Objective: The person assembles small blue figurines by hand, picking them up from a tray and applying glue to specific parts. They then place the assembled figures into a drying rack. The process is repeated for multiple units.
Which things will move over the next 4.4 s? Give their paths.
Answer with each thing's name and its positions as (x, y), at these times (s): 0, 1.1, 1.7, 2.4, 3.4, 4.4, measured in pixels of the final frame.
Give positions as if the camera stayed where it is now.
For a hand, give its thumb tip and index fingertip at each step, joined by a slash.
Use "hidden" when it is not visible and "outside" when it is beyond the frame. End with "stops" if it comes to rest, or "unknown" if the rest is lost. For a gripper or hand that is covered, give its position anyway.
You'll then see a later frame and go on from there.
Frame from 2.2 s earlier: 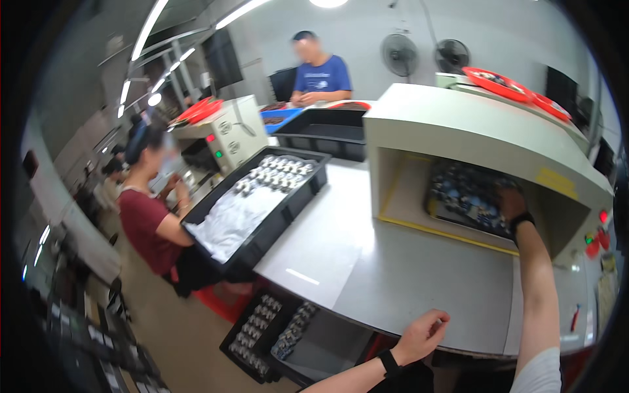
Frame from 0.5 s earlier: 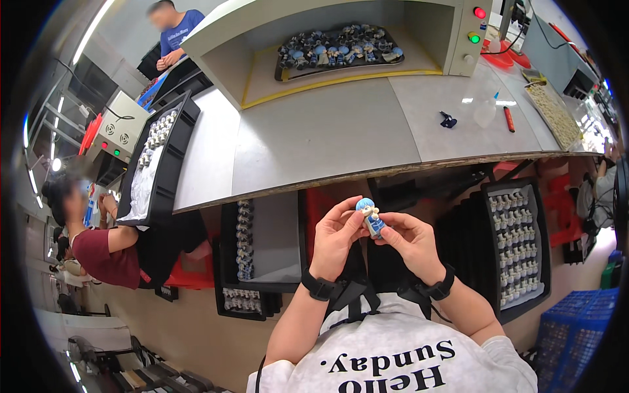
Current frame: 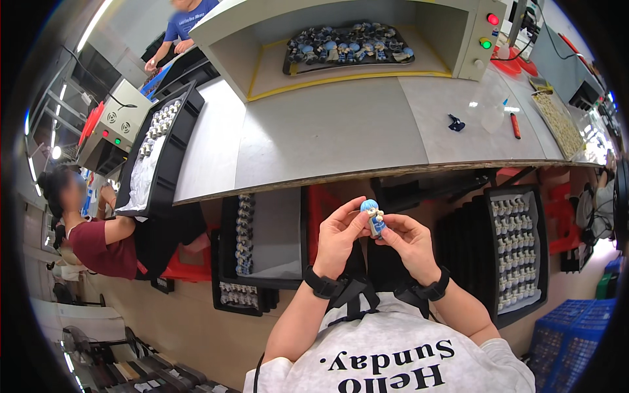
left hand: (365, 214)/(366, 197) (362, 216)/(369, 205) (363, 217)/(369, 208) (359, 217)/(367, 208) (359, 218)/(366, 211) (366, 223)/(370, 219)

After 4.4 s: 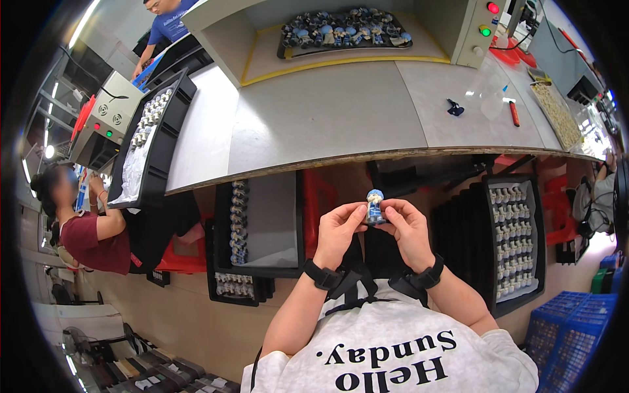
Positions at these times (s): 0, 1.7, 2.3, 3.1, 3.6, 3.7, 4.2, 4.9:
blue-haired figurine: (374, 207) (376, 209) (376, 212) (375, 217) stops
left hand: (363, 208)/(368, 204) (371, 221)/(373, 212) (369, 223)/(371, 216) (367, 221)/(367, 215) (367, 224)/(367, 219) (367, 224)/(367, 218) (368, 226)/(367, 223) (362, 225)/(362, 222)
right hand: (387, 209)/(382, 202) (380, 222)/(382, 208) (377, 224)/(381, 211) (376, 222)/(380, 214) (377, 226)/(379, 219) (377, 226)/(380, 219) (375, 230)/(379, 223) (392, 214)/(398, 207)

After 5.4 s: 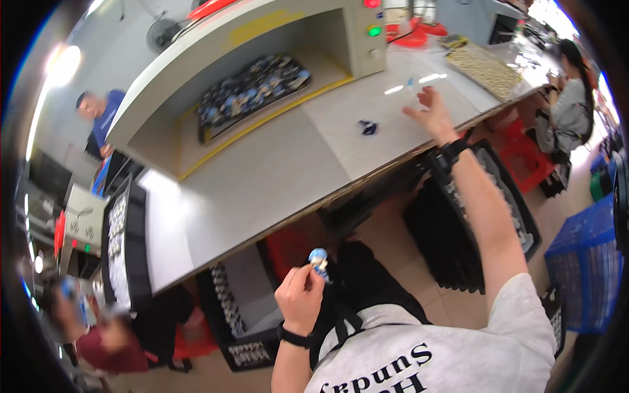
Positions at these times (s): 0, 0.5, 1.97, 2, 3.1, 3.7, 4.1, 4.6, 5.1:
blue-haired figurine: (319, 263) (318, 267) (328, 272) (328, 272) (324, 272) (317, 273) (324, 271) stops
white glue bottle with blue tip: (410, 101) (388, 155) (353, 259) (353, 260) (353, 257) (414, 99) (408, 99) stops
left hand: (313, 271)/(311, 267) (311, 274)/(311, 271) (322, 281)/(323, 279) (323, 281)/(323, 280) (319, 280)/(319, 279) (311, 281)/(310, 278) (316, 280)/(316, 276) (323, 280)/(322, 276) (328, 283)/(326, 278)
right hand: (403, 110)/(421, 92) (393, 159)/(384, 142) (371, 256)/(357, 249) (371, 257)/(357, 249) (373, 255)/(360, 246) (405, 101)/(412, 89) (405, 104)/(417, 87) (339, 281)/(335, 272) (339, 283)/(338, 272)

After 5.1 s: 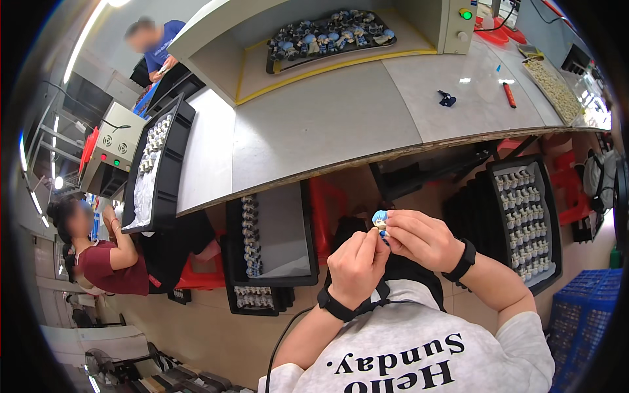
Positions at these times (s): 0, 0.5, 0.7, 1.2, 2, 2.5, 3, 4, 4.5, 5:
blue-haired figurine: (381, 226) (385, 235) (387, 239) (391, 253) (384, 246) (380, 242) (379, 239) (389, 225) stops
left hand: (377, 236)/(377, 230) (380, 244)/(382, 236) (379, 243)/(382, 239) (379, 246)/(383, 251) (381, 249)/(374, 251) (380, 248)/(363, 248) (380, 249)/(364, 245) (389, 228)/(380, 228) (393, 221)/(382, 224) (391, 228)/(381, 230)
right hand: (390, 238)/(393, 226) (394, 243)/(396, 231) (395, 245)/(398, 233) (401, 257)/(401, 245) (398, 248)/(402, 243) (391, 251)/(394, 243) (391, 248)/(394, 241) (395, 233)/(400, 231) stops

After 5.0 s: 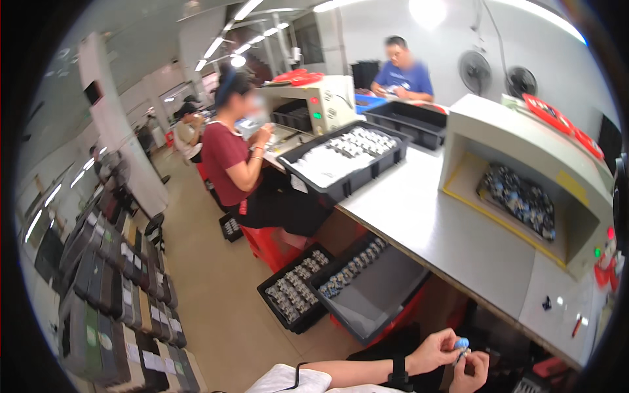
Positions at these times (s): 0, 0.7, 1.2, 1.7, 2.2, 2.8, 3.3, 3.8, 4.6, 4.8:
left hand: (458, 351)/(453, 347) (451, 354)/(443, 348) (452, 355)/(443, 348) (451, 355)/(443, 348) (456, 352)/(446, 348) (449, 352)/(440, 346) (450, 352)/(440, 346) stops

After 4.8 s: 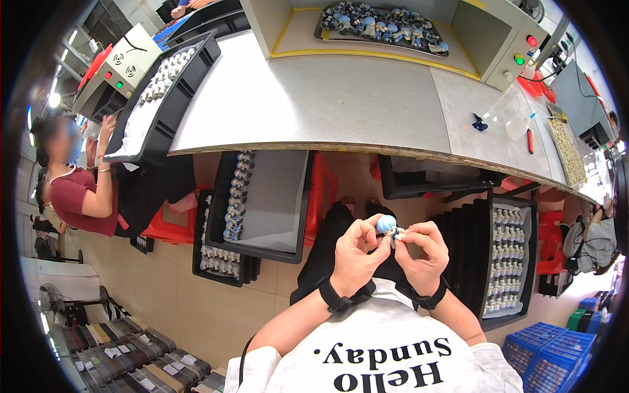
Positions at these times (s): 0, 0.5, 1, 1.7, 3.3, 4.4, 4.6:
blue-haired figurine: (388, 229) (386, 227) (384, 227) (269, 210) hidden hidden hidden
left hand: (389, 240)/(373, 241) (382, 237)/(369, 229) (381, 236)/(368, 218) (272, 209)/(263, 200) (277, 177)/(280, 190) (332, 151)/(331, 148) (329, 140)/(330, 137)
right hand: (397, 242)/(403, 236) (392, 241)/(399, 234) (391, 242)/(397, 232) (380, 239)/(382, 227) (421, 39)/(418, 35) (424, 13)/(430, 10) (422, 29)/(424, 27)

